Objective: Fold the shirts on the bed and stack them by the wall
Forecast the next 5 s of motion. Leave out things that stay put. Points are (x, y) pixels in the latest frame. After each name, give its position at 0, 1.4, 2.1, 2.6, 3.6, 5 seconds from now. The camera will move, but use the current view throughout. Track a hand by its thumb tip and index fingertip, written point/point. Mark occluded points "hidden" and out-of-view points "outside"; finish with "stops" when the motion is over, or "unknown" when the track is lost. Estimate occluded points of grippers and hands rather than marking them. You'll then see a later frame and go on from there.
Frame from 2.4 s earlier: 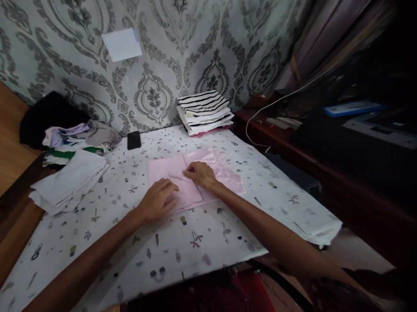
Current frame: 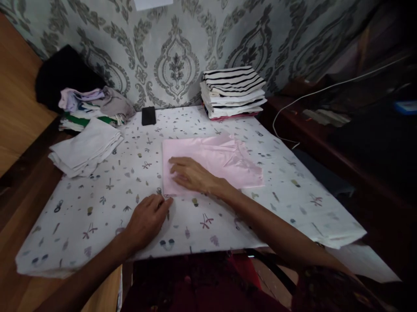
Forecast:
left hand: (163, 208)/(172, 203) (154, 214)/(159, 213) (160, 198)/(162, 201) (161, 199)/(161, 200) (154, 199)/(165, 198) (163, 138)/(160, 143)
right hand: (174, 178)/(170, 175) (174, 194)/(171, 193) (175, 191)/(175, 194) (174, 194)/(174, 194) (174, 188)/(170, 190) (176, 180)/(171, 165)

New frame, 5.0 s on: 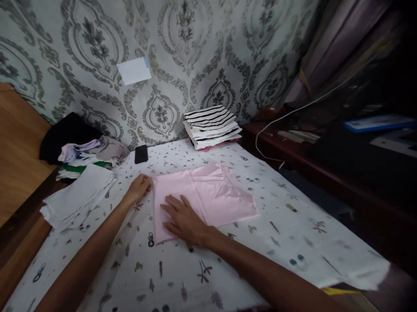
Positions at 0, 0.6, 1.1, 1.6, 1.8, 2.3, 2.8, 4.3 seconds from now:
pink shirt: (202, 199) (221, 205) (246, 197) (245, 193) (242, 194) (240, 199) (231, 196) (222, 168)
left hand: (152, 176)/(150, 181) (189, 175)/(185, 172) (238, 194)/(227, 177) (246, 200)/(233, 180) (248, 203)/(238, 183) (227, 185)/(223, 175) (210, 168)/(203, 161) (193, 172)/(186, 164)
right hand: (165, 222)/(160, 205) (209, 170)/(197, 169) (240, 164)/(212, 165) (241, 159)/(227, 160) (246, 159)/(237, 156) (222, 175)/(215, 171) (219, 182)/(214, 173) (229, 155)/(226, 154)

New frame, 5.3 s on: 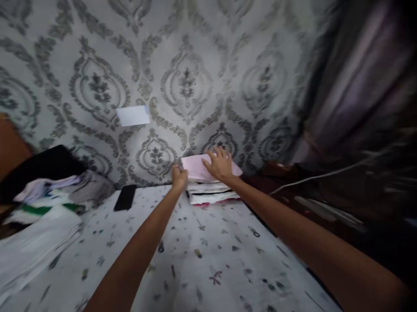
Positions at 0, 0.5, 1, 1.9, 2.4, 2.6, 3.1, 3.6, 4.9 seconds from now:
white short-sleeved shirt: (36, 247) (36, 247) (36, 247) outside outside hidden hidden outside outside
right hand: (209, 162)/(210, 154) (195, 177)/(193, 173) outside outside unknown

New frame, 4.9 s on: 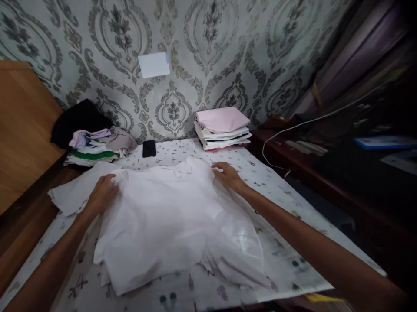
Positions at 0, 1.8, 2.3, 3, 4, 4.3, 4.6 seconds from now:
white short-sleeved shirt: (176, 221) (177, 253) (203, 292) (197, 242) (203, 226) (195, 230) (188, 223)
right hand: (215, 170)/(212, 168) outside outside/(258, 293) (248, 212)/(248, 214) (255, 206)/(248, 204) (217, 183)/(212, 179) (203, 181)/(199, 174)

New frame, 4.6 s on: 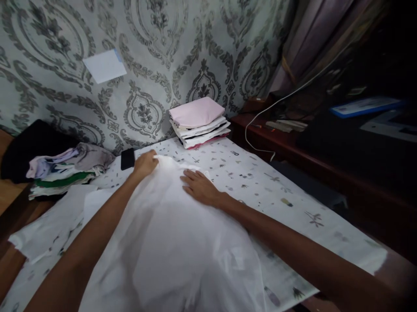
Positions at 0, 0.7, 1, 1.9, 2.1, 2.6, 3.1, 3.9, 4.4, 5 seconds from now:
white short-sleeved shirt: (171, 241) (170, 236) (169, 239) (167, 238) (169, 243) (168, 251) (160, 255) (145, 275) (152, 266) (159, 261)
left hand: (155, 161)/(157, 159) (161, 174)/(162, 173) (159, 177)/(159, 174) (163, 164)/(164, 164) (168, 188)/(171, 191) (163, 203)/(169, 198) (92, 196)/(98, 188) (76, 241)/(81, 241) (74, 245)/(80, 242) (94, 214)/(99, 211)
right hand: (184, 186)/(180, 179) (189, 174)/(186, 179) (187, 178)/(185, 179) (188, 177)/(185, 175) (189, 176)/(186, 175) (195, 173)/(189, 168) (184, 197)/(178, 202) (213, 229)/(200, 226) (204, 174)/(206, 175) (198, 171)/(205, 175)

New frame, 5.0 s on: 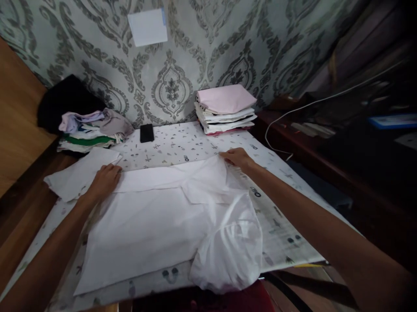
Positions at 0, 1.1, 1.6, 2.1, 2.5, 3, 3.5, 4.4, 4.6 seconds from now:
white short-sleeved shirt: (173, 221) (171, 218) (178, 218) (171, 220) (174, 218) (182, 213) (176, 216) (182, 220) (185, 220)
left hand: (119, 173)/(121, 172) (112, 176)/(113, 174) (108, 168)/(105, 171) (121, 178)/(123, 173) (189, 194)/(198, 192) (194, 186)/(195, 193) (209, 186)/(212, 174) (190, 193)/(190, 199) (204, 183)/(204, 179)
right hand: (219, 155)/(225, 159) (222, 154)/(222, 152) (218, 154)/(217, 150) (215, 167)/(210, 166) (240, 152)/(230, 156) (238, 156)/(230, 156) (212, 165)/(210, 155) stops

